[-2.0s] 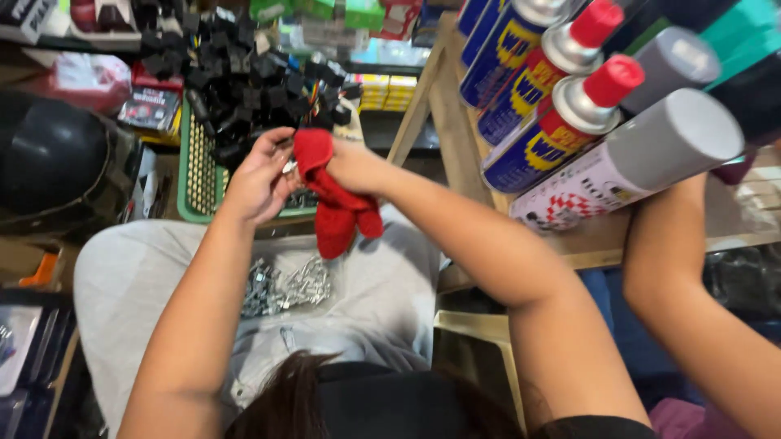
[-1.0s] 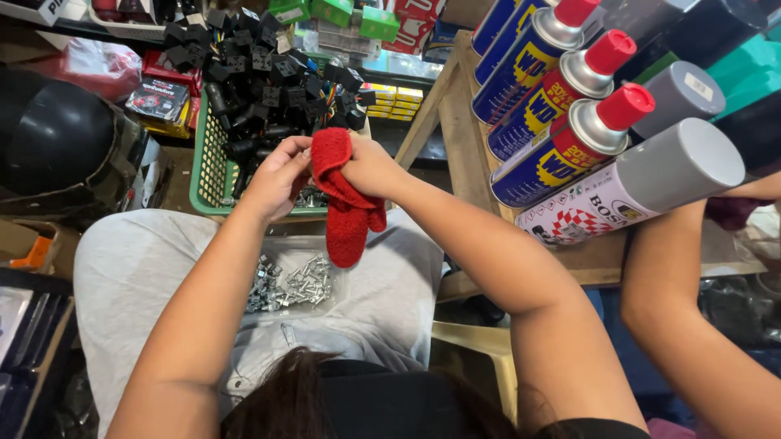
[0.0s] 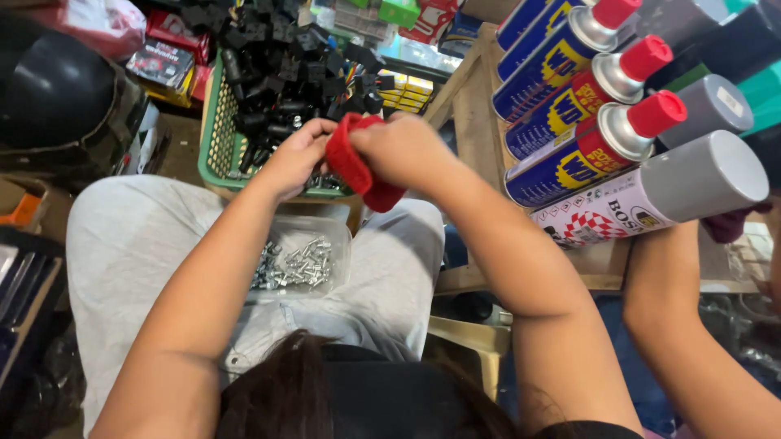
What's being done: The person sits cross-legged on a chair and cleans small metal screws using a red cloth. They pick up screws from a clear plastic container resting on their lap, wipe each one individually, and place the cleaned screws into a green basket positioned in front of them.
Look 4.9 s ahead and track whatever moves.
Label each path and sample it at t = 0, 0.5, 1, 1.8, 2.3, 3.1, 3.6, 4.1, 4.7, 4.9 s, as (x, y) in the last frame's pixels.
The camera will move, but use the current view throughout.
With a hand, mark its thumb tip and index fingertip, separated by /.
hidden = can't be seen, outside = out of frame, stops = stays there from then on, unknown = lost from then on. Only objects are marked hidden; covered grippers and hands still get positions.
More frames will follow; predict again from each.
red cloth: (356, 163) (373, 184) (376, 186) (376, 190) (373, 189) (371, 187) (373, 185) (374, 182) (391, 206) (386, 207)
left hand: (332, 141)/(342, 131) (344, 151)/(345, 142) (346, 158)/(346, 153) (350, 161)/(349, 150) (349, 157)/(348, 145) (346, 158)/(348, 147) (343, 151)/(345, 136) (341, 151)/(345, 143) (329, 133)/(327, 126) (328, 134)/(330, 127)
right hand: (367, 150)/(365, 148) (363, 155)/(363, 151) (366, 166)/(373, 157) (362, 170)/(362, 157) (363, 164)/(363, 150) (361, 164)/(366, 151) (367, 157)/(364, 146) (367, 153)/(369, 145) (383, 182)/(382, 172) (381, 180)/(379, 170)

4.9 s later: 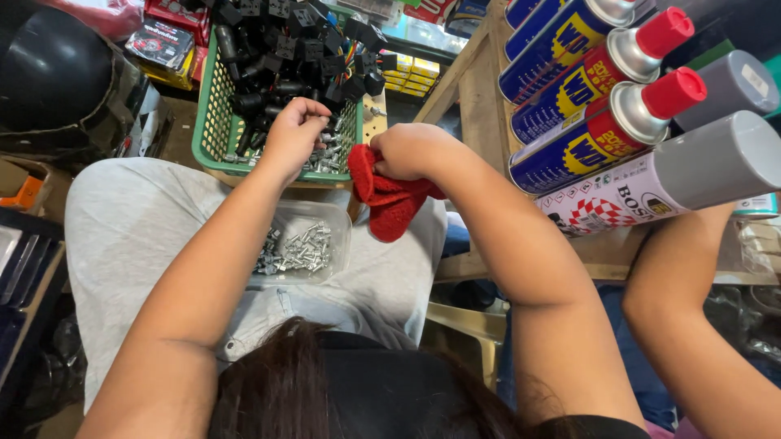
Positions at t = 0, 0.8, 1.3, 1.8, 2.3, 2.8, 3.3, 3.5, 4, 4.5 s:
red cloth: (388, 195) (391, 192) (392, 194) (388, 195) (387, 193) (387, 194) (376, 201) (374, 200) (370, 201) (360, 146)
handful of metal screws: hidden hidden hidden (294, 248) (292, 249) (291, 249) (290, 250) (281, 242) (290, 243) (286, 188)
left hand: (327, 119)/(329, 112) (288, 257)/(301, 246) (290, 250)/(300, 243) (283, 253)/(293, 248) (310, 269)/(313, 241) (302, 248)/(313, 242) (293, 255)/(301, 253) (286, 234)/(296, 232) (301, 251)/(282, 261) (307, 175)/(303, 188)
right hand: (382, 167)/(380, 157) (383, 167)/(380, 153) (382, 169)/(380, 154) (380, 169)/(376, 152) (380, 171)/(374, 154) (377, 170)/(372, 155) (367, 182)/(372, 167) (370, 176)/(377, 170) (370, 173)/(376, 172) (365, 121)/(375, 123)

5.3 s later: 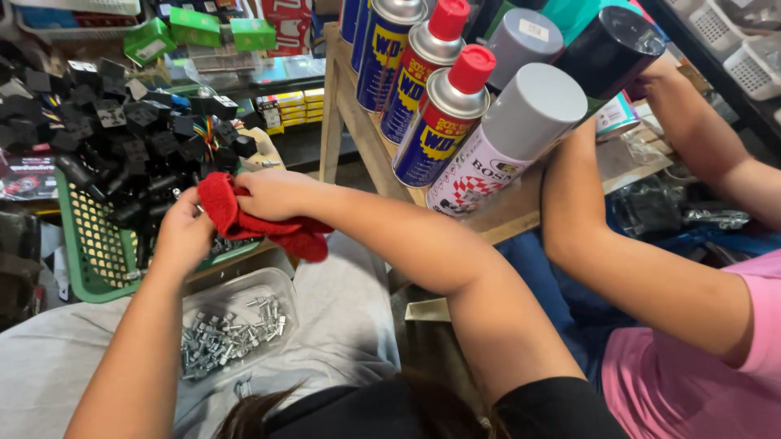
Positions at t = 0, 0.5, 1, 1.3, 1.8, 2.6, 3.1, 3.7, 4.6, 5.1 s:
red cloth: (254, 219) (246, 222) (244, 225) (239, 222) (250, 221) (237, 222) (235, 221) (243, 196) (253, 200) (265, 202)
handful of metal screws: (195, 209) (193, 196) (189, 205) (194, 201) (201, 193) hidden hidden (155, 205) (151, 222) (165, 213)
left hand: (221, 200)/(222, 198) (214, 195)/(213, 178) (208, 194)/(209, 188) (204, 193)/(210, 192) (193, 187)/(199, 197) (194, 188)/(200, 191) (197, 193)/(202, 196) (157, 204)/(138, 187) (137, 181)/(147, 196) (156, 184)/(164, 190)
right hand: (236, 199)/(244, 197) (224, 186)/(231, 192) (228, 182)/(233, 188) (227, 180)/(232, 185) (220, 181)/(223, 182) (219, 179)/(221, 183) (224, 180)/(222, 184) (241, 142)/(229, 142) (234, 161)/(220, 170) (238, 172)/(225, 184)

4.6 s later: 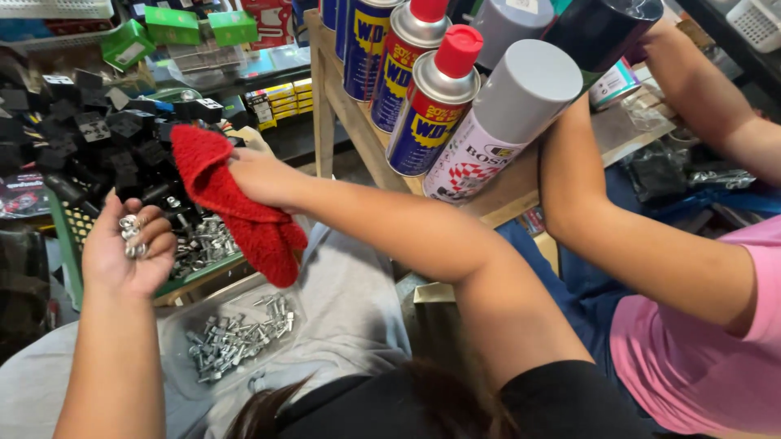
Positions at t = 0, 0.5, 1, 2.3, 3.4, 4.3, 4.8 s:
red cloth: (237, 205) (249, 206) (234, 205) (225, 231) (230, 234) (223, 235) (201, 236)
handful of metal screws: (132, 235) (148, 223) (172, 219) (178, 207) hidden (176, 228) hidden
left hand: (113, 193)/(125, 209) (135, 194)/(144, 201) (162, 196)/(170, 185) (184, 205)/(188, 211) (205, 227)/(207, 217) (177, 212)/(178, 197) (167, 207)/(181, 204)
right hand: (212, 166)/(200, 176) (217, 178)/(206, 190) (220, 176)/(210, 189) (209, 199)/(204, 204) (216, 200)/(204, 200) (204, 206)/(194, 201) (201, 217)/(190, 203)

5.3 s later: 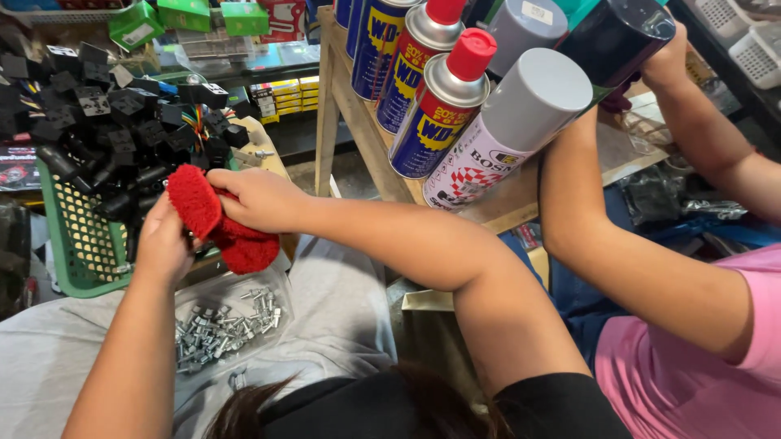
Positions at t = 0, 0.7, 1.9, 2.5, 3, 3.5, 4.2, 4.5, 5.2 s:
red cloth: (220, 222) (245, 189) (247, 192) (242, 201) (244, 209) (245, 209) (242, 222) (234, 224) (222, 219)
handful of metal screws: hidden (182, 187) (169, 220) (170, 212) (173, 217) (182, 206) (183, 219) hidden hidden
left hand: (182, 197)/(195, 187) (197, 189)/(183, 176) (187, 219)/(177, 218) (156, 188)/(169, 184) (161, 192)/(178, 193) (186, 187)/(182, 189) (176, 191)/(188, 188) (186, 196)/(189, 191) (187, 199)/(188, 179)
right hand: (218, 201)/(211, 191) (237, 166)/(214, 150) (250, 136)/(234, 149) (233, 155)/(224, 166) (223, 163)/(215, 173) (216, 175)/(214, 181) (224, 183)/(227, 196) (225, 195)/(223, 200) (219, 191)/(216, 188)

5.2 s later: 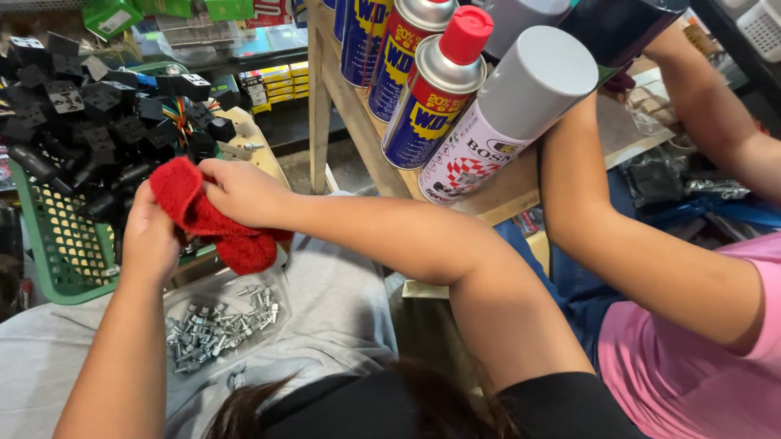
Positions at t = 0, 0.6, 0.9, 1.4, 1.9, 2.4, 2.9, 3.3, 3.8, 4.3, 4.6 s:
red cloth: (214, 217) (226, 216) (211, 209) (240, 170) (231, 181) (243, 217) (242, 214) (241, 210) (232, 214) (230, 213) (234, 194)
handful of metal screws: hidden hidden (164, 218) (141, 192) (180, 203) hidden hidden hidden hidden (174, 188) (171, 189)
left hand: (176, 198)/(176, 177) (179, 194)/(188, 179) (147, 175)/(171, 185) (147, 192)/(143, 187) (167, 178)/(166, 151) (202, 209)/(159, 139) (218, 209)/(173, 141) (208, 202)/(208, 185) (180, 183)/(200, 181) (152, 179)/(176, 182) (163, 174)/(167, 197)
right hand: (208, 189)/(205, 185) (213, 183)/(205, 179) (210, 176)/(200, 175) (242, 116)/(226, 108) (221, 130)/(204, 128) (217, 191)/(216, 185) (215, 189)/(208, 183) (204, 176)/(205, 182) (202, 181)/(201, 191) (204, 180)/(198, 186) (208, 135)/(205, 148)

